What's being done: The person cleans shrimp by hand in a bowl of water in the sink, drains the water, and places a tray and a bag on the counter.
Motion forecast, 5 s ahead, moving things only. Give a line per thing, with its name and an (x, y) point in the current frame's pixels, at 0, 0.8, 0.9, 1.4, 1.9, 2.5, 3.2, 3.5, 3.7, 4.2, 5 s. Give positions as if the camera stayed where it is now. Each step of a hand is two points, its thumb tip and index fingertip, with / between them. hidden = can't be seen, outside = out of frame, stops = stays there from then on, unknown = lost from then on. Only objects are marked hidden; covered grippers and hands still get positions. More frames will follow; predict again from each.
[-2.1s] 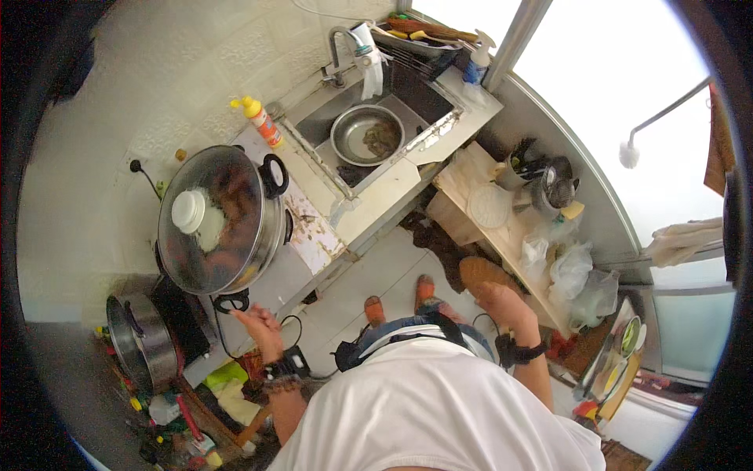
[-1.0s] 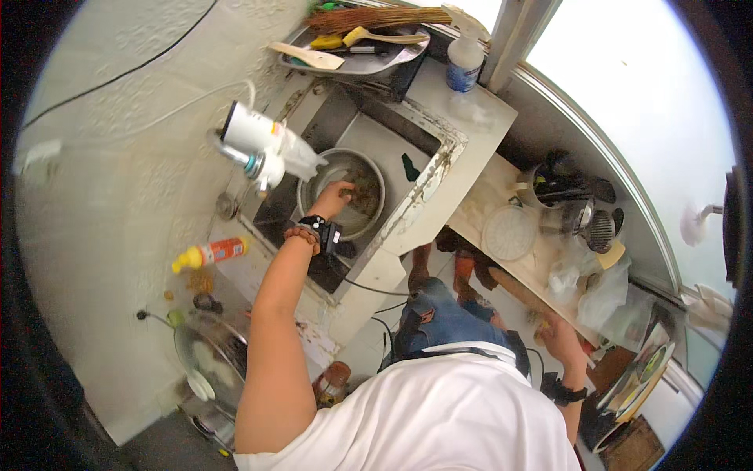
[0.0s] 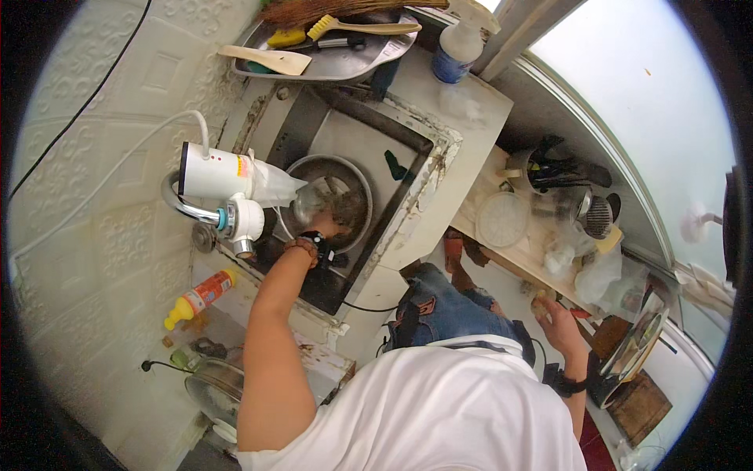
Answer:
pile of raw shrimp: (345, 208) (345, 201) (340, 210) (329, 214) (339, 213) (340, 202) (334, 207) stops
single grey shrimp: hidden hidden hidden hidden hidden hidden hidden (325, 208) (325, 209) (355, 216) (359, 237)
left hand: (347, 230)/(329, 204) (349, 201)/(335, 183) (342, 200)/(326, 190) (318, 209)/(327, 200) (310, 212)/(315, 209) (340, 225)/(334, 219) (321, 217)/(321, 202) (330, 220)/(325, 198) (332, 213)/(333, 203) (350, 214)/(357, 204) (309, 217)/(316, 211)
right hand: (541, 319)/(544, 301) (542, 322)/(545, 305) (542, 320)/(545, 304) (546, 315)/(548, 297) (546, 315)/(547, 296) (547, 322)/(550, 305) (547, 309)/(547, 291) (546, 307)/(545, 290) (528, 294)/(526, 280) (378, 231)/(367, 215) (367, 233)/(361, 232)

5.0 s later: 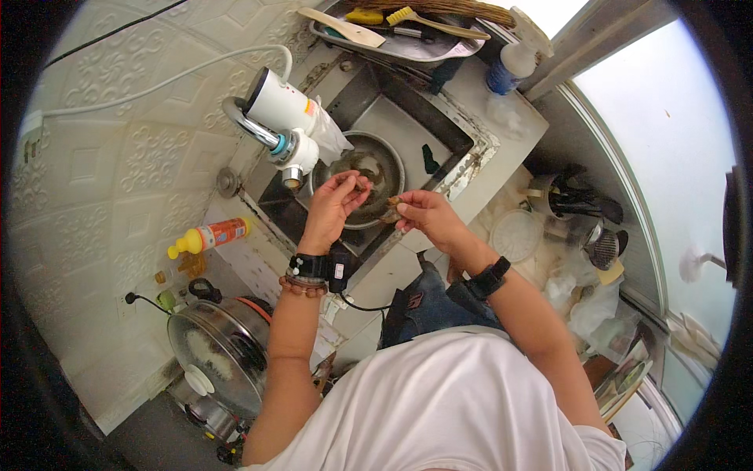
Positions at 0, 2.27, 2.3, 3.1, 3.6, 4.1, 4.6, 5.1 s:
single grey shrimp: hidden hidden hidden hidden hidden (360, 170) (365, 179) (375, 190)
left hand: (350, 178)/(357, 175) (324, 206)/(325, 209) (326, 205)/(328, 208) (366, 173)/(365, 160) (365, 179)/(353, 172) (362, 187)/(367, 178) (360, 192)/(368, 181) (368, 184)/(381, 185)
right hand: (400, 207)/(395, 205) (571, 316)/(570, 313) (573, 312)/(571, 309) (551, 281)/(548, 273) (550, 286)/(548, 280) (545, 286)/(541, 283) (541, 277)/(539, 270) (392, 190)/(378, 179)

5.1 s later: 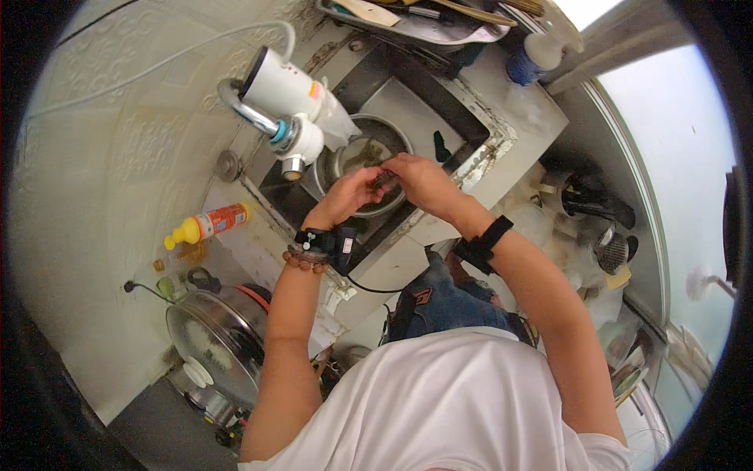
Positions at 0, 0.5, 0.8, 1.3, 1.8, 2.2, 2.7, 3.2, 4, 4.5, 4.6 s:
single grey shrimp: (382, 179) (375, 176) (372, 172) (368, 171) (374, 166) (372, 171) hidden hidden hidden hidden hidden
left hand: (375, 173)/(389, 174) (366, 173)/(372, 185) (350, 168)/(361, 170) (375, 173)/(376, 164) (375, 165)/(379, 161) (349, 160)/(359, 155) (369, 164)/(369, 156) (407, 137)/(402, 141) (383, 139)/(401, 142) (402, 151)/(426, 148) (363, 150)/(369, 145)
right hand: (401, 180)/(387, 168) (383, 174)/(373, 170) (382, 174)/(371, 165) (379, 174)/(380, 168) (383, 167)/(387, 165) (385, 168)/(385, 164) (455, 172)/(452, 146) (551, 216)/(552, 198) (522, 223)/(516, 213) (451, 162)/(458, 150) (499, 186)/(506, 174)

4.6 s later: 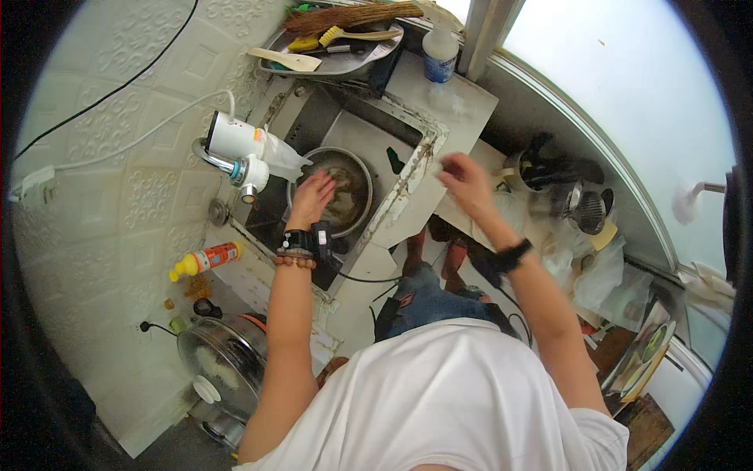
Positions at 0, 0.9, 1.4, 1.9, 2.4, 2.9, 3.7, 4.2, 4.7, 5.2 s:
pile of raw shrimp: (342, 195) (342, 195) (342, 195) (343, 186) (331, 187) (330, 180) (335, 184) (341, 187) (335, 187) (343, 185)
left hand: (322, 176)/(330, 172) (292, 211)/(295, 211) (295, 216)/(291, 215) (363, 203)/(344, 180) (335, 193)/(339, 182) (338, 186)/(343, 180) (336, 188)/(338, 173) (347, 211)/(339, 204) (337, 198)/(342, 191) (358, 180)/(334, 171)
right hand: (440, 176)/(445, 164) (551, 354)/(548, 352) (544, 321)/(541, 317) (553, 320)/(551, 317) (550, 316)/(549, 312) (547, 320)/(547, 313) (545, 317)/(545, 313) (542, 319)/(542, 316) (539, 316)/(539, 313) (543, 324)/(541, 320)

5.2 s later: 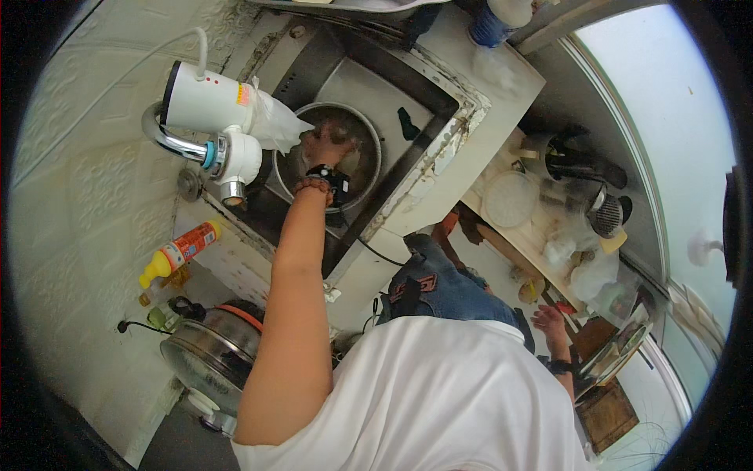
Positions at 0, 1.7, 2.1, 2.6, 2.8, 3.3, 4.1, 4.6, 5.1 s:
round steel bowl: (328, 158) (351, 142) (343, 140) (378, 158) (395, 161) (393, 166) (387, 162) (386, 166) (408, 161)
pile of raw shrimp: (342, 153) (354, 140) (353, 124) (375, 132) (392, 129) (399, 115) (417, 123) (421, 140) (425, 158)
left hand: (354, 142)/(324, 129) (334, 177)/(336, 190) (325, 180)/(324, 189) (348, 190)/(339, 184) (375, 178)/(327, 149) (421, 120)/(356, 107) (435, 152)/(390, 118) (434, 147)/(408, 105) (437, 185)/(423, 153)
right hand: (542, 313)/(539, 307) (553, 269)/(550, 261) (460, 192)/(451, 182) (416, 179)/(410, 159) (430, 182)/(425, 161) (433, 182)/(437, 174) (437, 180)/(431, 156) (442, 180)/(435, 154) (452, 174)/(446, 168)

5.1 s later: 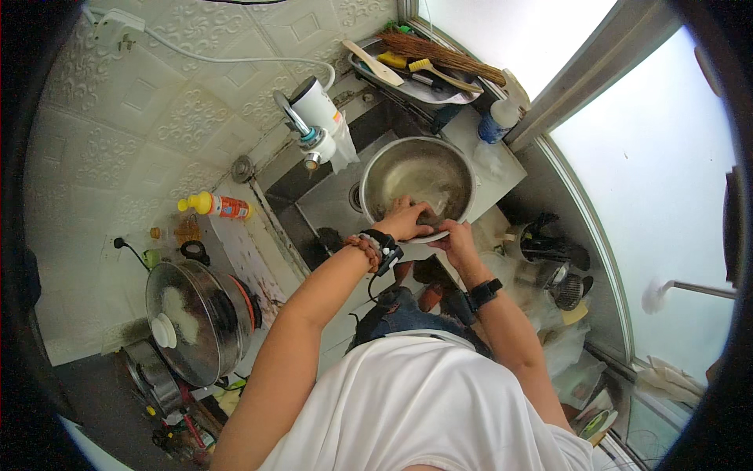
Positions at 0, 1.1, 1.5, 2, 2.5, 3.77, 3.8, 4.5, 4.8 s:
round steel bowl: (418, 190) (466, 181) (454, 172) (447, 191) (494, 217) (502, 234) (503, 235) (494, 220) (476, 204)
pile of raw shrimp: (427, 218) (479, 213) (471, 206) (446, 224) (476, 242) (481, 250) (482, 251) (474, 240) (462, 230)
left hand: (430, 233)/(427, 210) (491, 224)/(489, 219) (483, 215)/(482, 204) (432, 205)/(431, 206) (358, 201)/(361, 202) (365, 206)/(366, 198) (367, 204)/(368, 197) (356, 181)/(363, 184) (337, 196)/(335, 199)
right hand: (443, 222)/(440, 219) (498, 211)/(498, 202) (486, 196)/(492, 184) (479, 231)/(473, 229) (518, 268)/(523, 263) (520, 286)/(527, 282) (521, 286)/(528, 282) (515, 275)/(517, 267) (501, 254)/(504, 239)

